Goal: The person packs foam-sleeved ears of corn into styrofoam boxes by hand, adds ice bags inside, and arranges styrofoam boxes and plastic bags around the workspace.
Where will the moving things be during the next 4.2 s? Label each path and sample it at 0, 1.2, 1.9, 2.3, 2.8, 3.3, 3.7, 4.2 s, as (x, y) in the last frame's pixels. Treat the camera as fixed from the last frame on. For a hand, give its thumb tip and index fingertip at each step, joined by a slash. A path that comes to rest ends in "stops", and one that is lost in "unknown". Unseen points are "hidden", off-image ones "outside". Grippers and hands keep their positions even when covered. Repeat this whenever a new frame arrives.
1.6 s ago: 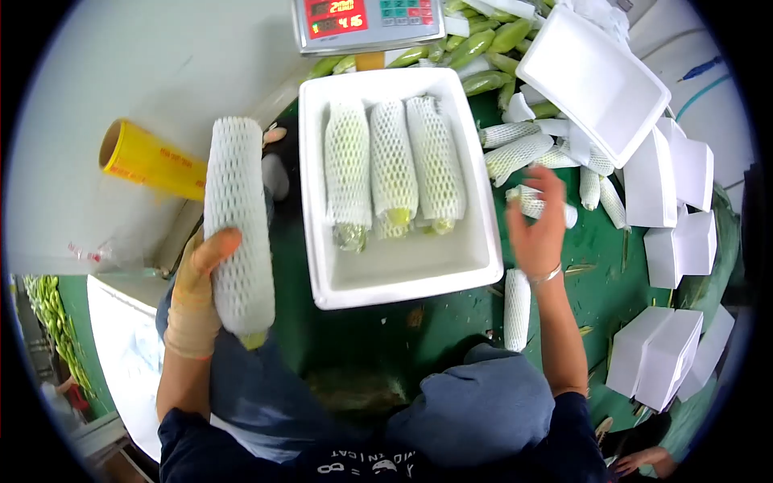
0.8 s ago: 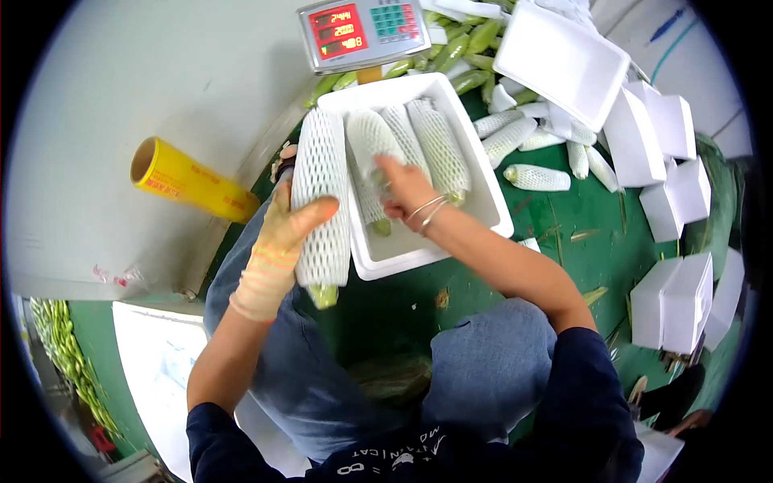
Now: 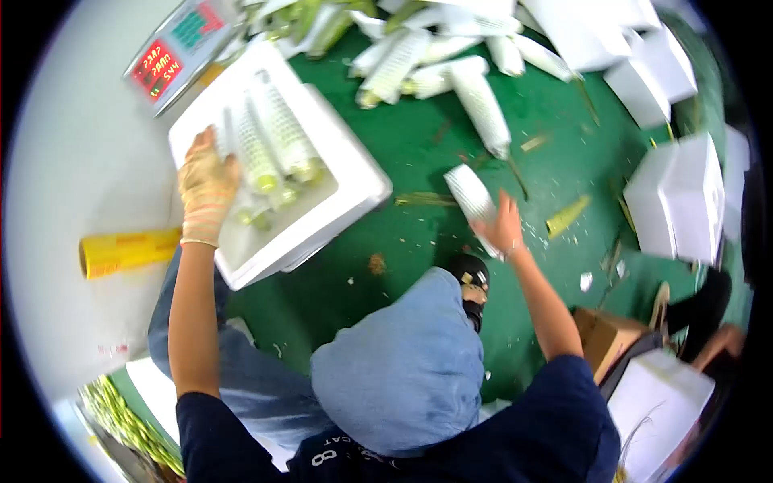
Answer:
small foam-sleeved ear of corn: (475, 205) (268, 223) (268, 223) (268, 223) hidden hidden hidden hidden
styrofoam box packed with corn: (278, 169) (278, 169) (278, 169) (278, 169) (278, 169) (270, 170) (550, 180) (640, 398)
clear plastic ice bag: hidden hidden (222, 383) (127, 365) (288, 192) (274, 190) stops
left hand: (225, 158)/(208, 136) (120, 369)/(114, 365) (232, 393)/(228, 393) (141, 387)/(118, 369) (254, 213)/(262, 177) (212, 207)/(215, 187) (465, 192)/(457, 165) (669, 371)/(690, 332)
right hand: (482, 214)/(509, 184) (287, 213)/(285, 187) (534, 360)/(537, 350) (569, 286)/(571, 276) (334, 196)/(339, 167) (319, 172)/(337, 171) (565, 322)/(582, 299) (622, 438)/(622, 434)

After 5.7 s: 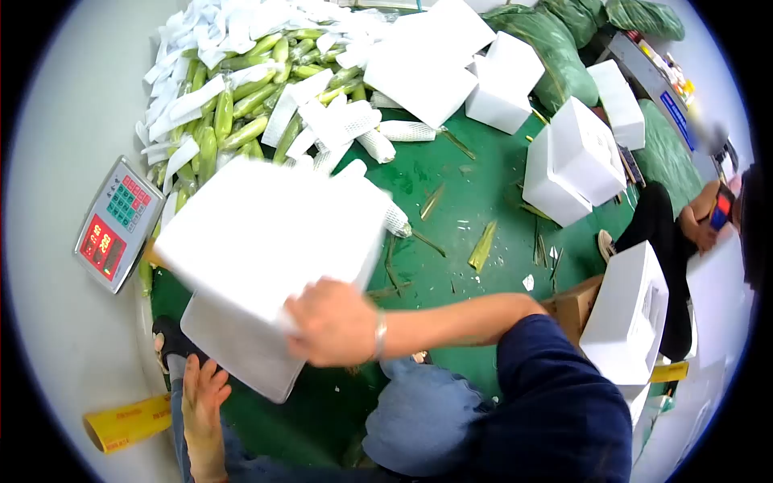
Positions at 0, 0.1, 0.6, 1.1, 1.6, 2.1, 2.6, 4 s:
empty styrofoam box: (275, 248) (237, 306) (234, 309) stops
left hand: (213, 389)/(193, 361) (211, 386)/(200, 362) (199, 352)/(191, 348) (191, 366)/(187, 373) (197, 376)/(194, 376) (207, 376)/(195, 364) (212, 369)/(197, 359) (253, 414)/(232, 393)
right hand: (294, 336)/(300, 313) (280, 393)/(276, 367) unknown

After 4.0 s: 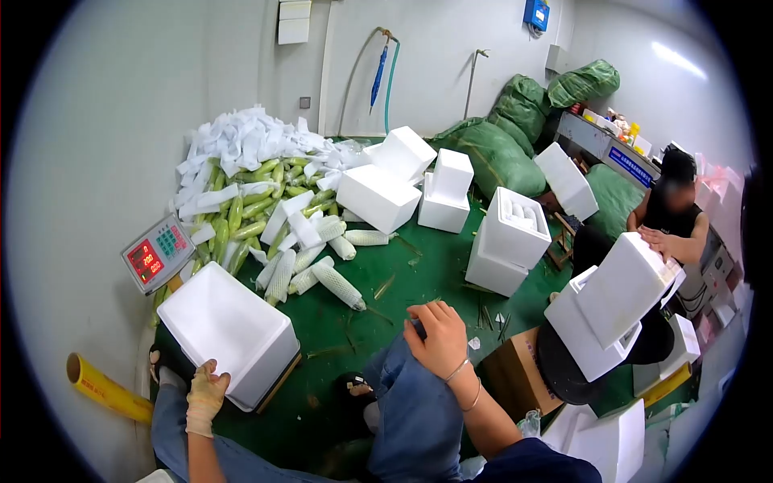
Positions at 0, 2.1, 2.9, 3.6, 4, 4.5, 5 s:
empty styrofoam box: (227, 331) (227, 331) (227, 334) (276, 223) (309, 195) stops
left hand: (225, 378)/(214, 365) (223, 380)/(216, 369) (222, 373)/(210, 361) (287, 257)/(284, 230) (310, 320)/(311, 301) (252, 369)/(248, 359) (234, 379)/(226, 367)

